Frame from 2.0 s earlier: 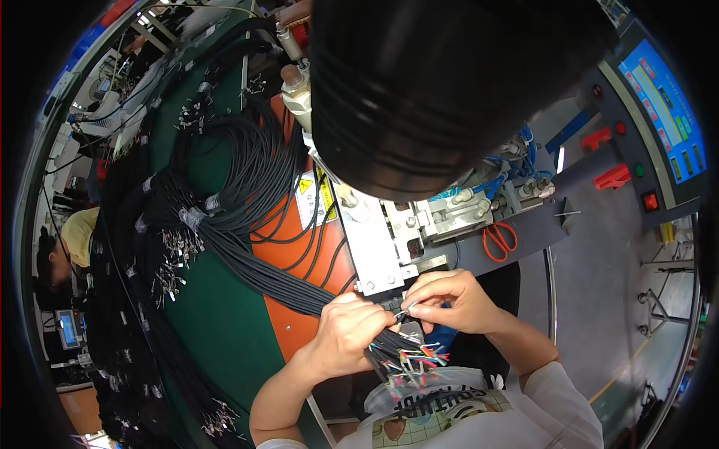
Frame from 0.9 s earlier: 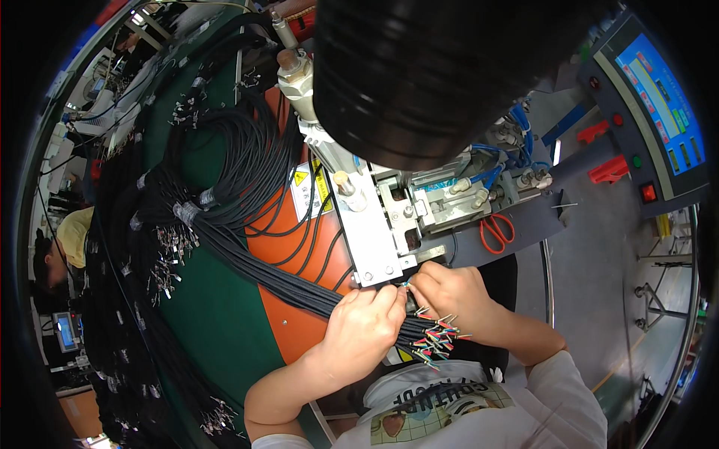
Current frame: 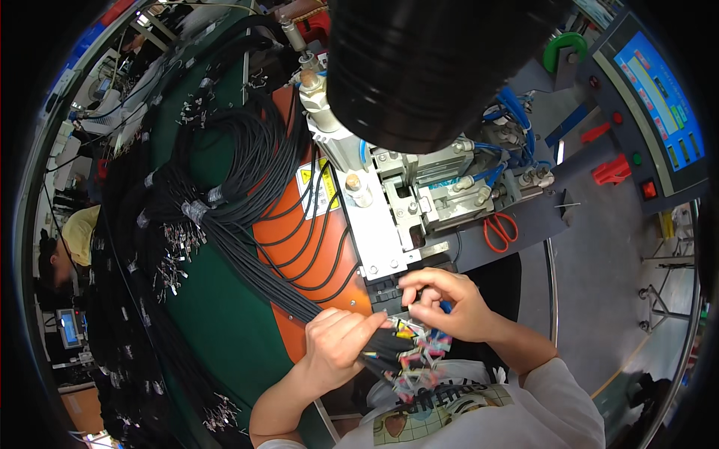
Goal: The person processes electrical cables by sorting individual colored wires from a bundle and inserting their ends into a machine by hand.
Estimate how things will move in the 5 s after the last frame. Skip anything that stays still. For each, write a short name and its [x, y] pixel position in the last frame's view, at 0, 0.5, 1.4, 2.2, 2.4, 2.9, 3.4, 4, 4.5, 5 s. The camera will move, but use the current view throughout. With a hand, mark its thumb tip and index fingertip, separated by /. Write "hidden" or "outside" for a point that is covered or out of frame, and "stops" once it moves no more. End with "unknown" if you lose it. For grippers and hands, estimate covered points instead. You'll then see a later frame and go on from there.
bundle of black cables with colored wire ends: [284, 296] [290, 290] [293, 286] [292, 287] [293, 289] [296, 288] [295, 286] [285, 292] [291, 286] [292, 286]
left hand: [381, 339]/[383, 315] [398, 327]/[386, 303] [395, 322]/[394, 302] [397, 318]/[393, 308] [390, 323]/[399, 295] [395, 322]/[405, 292] [396, 318]/[401, 294] [369, 326]/[376, 298] [396, 322]/[399, 299] [399, 317]/[394, 307]
right hand: [413, 316]/[402, 295] [414, 298]/[400, 289] [421, 294]/[411, 288] [414, 300]/[415, 291] [420, 301]/[420, 288] [420, 289]/[421, 281] [420, 286]/[419, 275] [419, 297]/[412, 285] [421, 290]/[407, 283] [414, 302]/[404, 283]

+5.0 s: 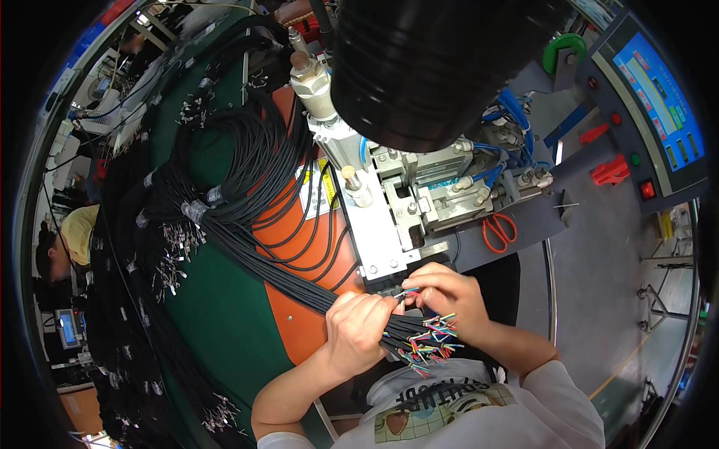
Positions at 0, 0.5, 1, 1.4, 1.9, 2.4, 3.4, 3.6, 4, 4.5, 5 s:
left hand: [399, 316]/[394, 306] [398, 331]/[395, 318] [396, 337]/[392, 324] [389, 322]/[403, 287] [392, 323]/[409, 286] [369, 323]/[379, 295] [399, 320]/[393, 308] [402, 320]/[395, 308] [404, 333]/[399, 314] [393, 319]/[400, 295] [393, 320]/[406, 288]
right hand: [414, 302]/[404, 282] [418, 305]/[408, 301] [415, 313]/[413, 308] [421, 288]/[426, 288] [420, 291]/[419, 283] [417, 285]/[417, 278] [398, 327]/[396, 288] [415, 303]/[403, 286] [420, 298]/[407, 294] [417, 292]/[423, 289] [417, 295]/[421, 286]

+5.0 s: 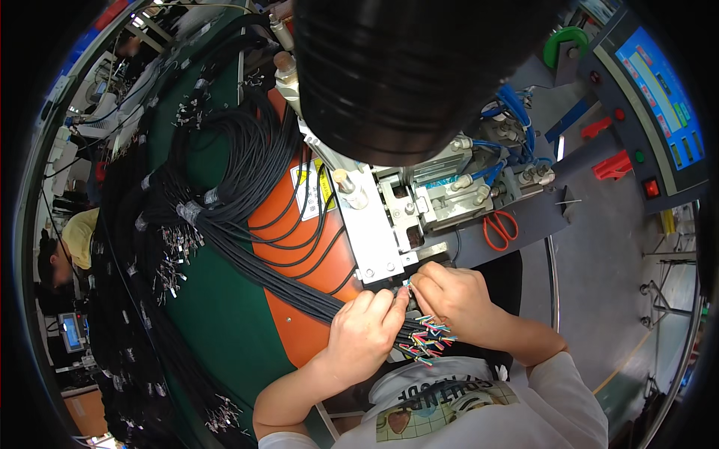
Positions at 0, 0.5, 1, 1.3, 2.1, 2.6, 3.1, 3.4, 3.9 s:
left hand: [392, 321]/[405, 289] [387, 320]/[399, 289] [378, 329]/[379, 306] [393, 327]/[388, 306] [397, 334]/[389, 312] [392, 330]/[391, 315] [393, 345]/[387, 315] [390, 349]/[391, 321] [394, 331]/[408, 293]
right hand: [416, 295]/[420, 286] [418, 284]/[419, 277] [418, 309]/[403, 298] [415, 293]/[405, 294] [417, 301]/[402, 295] [415, 297]/[401, 292] [412, 303]/[401, 298] [413, 311]/[405, 305] [419, 291]/[423, 285]

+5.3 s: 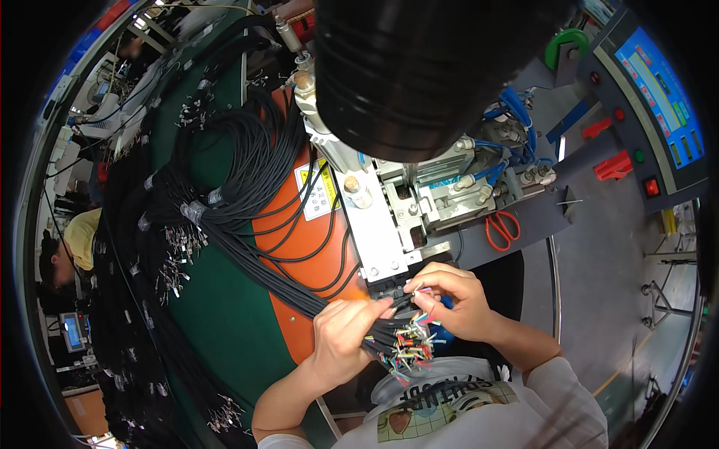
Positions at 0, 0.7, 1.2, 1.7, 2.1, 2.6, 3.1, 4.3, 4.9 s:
left hand: [390, 330]/[391, 299] [400, 319]/[399, 297] [404, 317]/[397, 307] [405, 323]/[400, 306] [406, 330]/[402, 313] [398, 322]/[402, 295] [397, 327]/[412, 289] [380, 318]/[391, 291] [388, 336]/[392, 303]
right hand: [420, 296]/[409, 288] [418, 297]/[404, 287] [418, 304]/[403, 287] [420, 299]/[405, 292] [423, 300]/[408, 296] [420, 294]/[427, 291] [421, 297]/[425, 286] [416, 287]/[420, 285] [423, 306]/[411, 301]

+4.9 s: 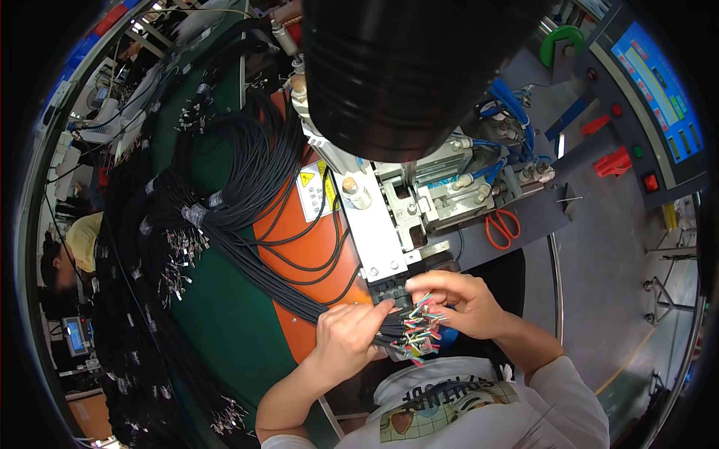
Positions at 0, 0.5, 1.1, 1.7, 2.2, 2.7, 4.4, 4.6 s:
left hand: [389, 336]/[392, 303] [407, 326]/[403, 311] [396, 341]/[392, 323] [393, 324]/[408, 290] [392, 324]/[409, 289] [388, 327]/[404, 289] [393, 317]/[408, 286] [392, 315]/[409, 286]
right hand: [424, 306]/[411, 301] [415, 302]/[406, 290] [417, 309]/[400, 304] [421, 291]/[432, 289] [422, 288]/[424, 284] stops

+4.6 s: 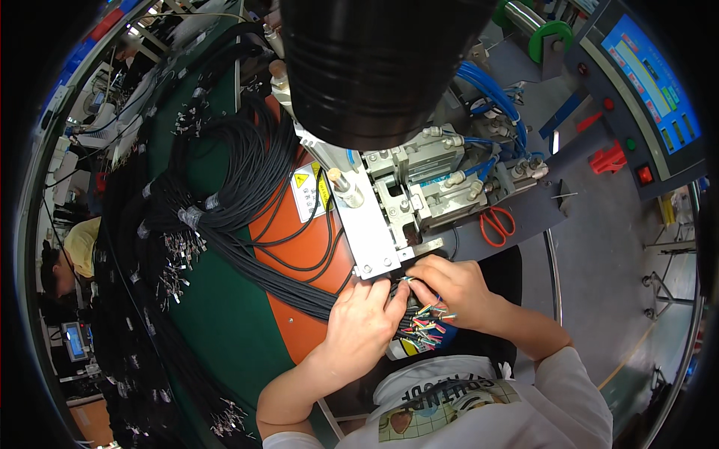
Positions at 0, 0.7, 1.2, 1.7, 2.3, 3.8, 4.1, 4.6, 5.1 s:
left hand: [389, 314]/[404, 284] [384, 340]/[391, 319] [400, 330]/[393, 303] [398, 325]/[395, 303] [401, 324]/[394, 307] [395, 320]/[408, 282] stops
right hand: [420, 281]/[423, 280] [416, 311]/[405, 296] [423, 287]/[409, 288] [419, 308]/[402, 288] [413, 300]/[409, 295] [422, 287]/[419, 280] [419, 285]/[418, 278] [415, 287]/[418, 280] [420, 280]/[421, 273]

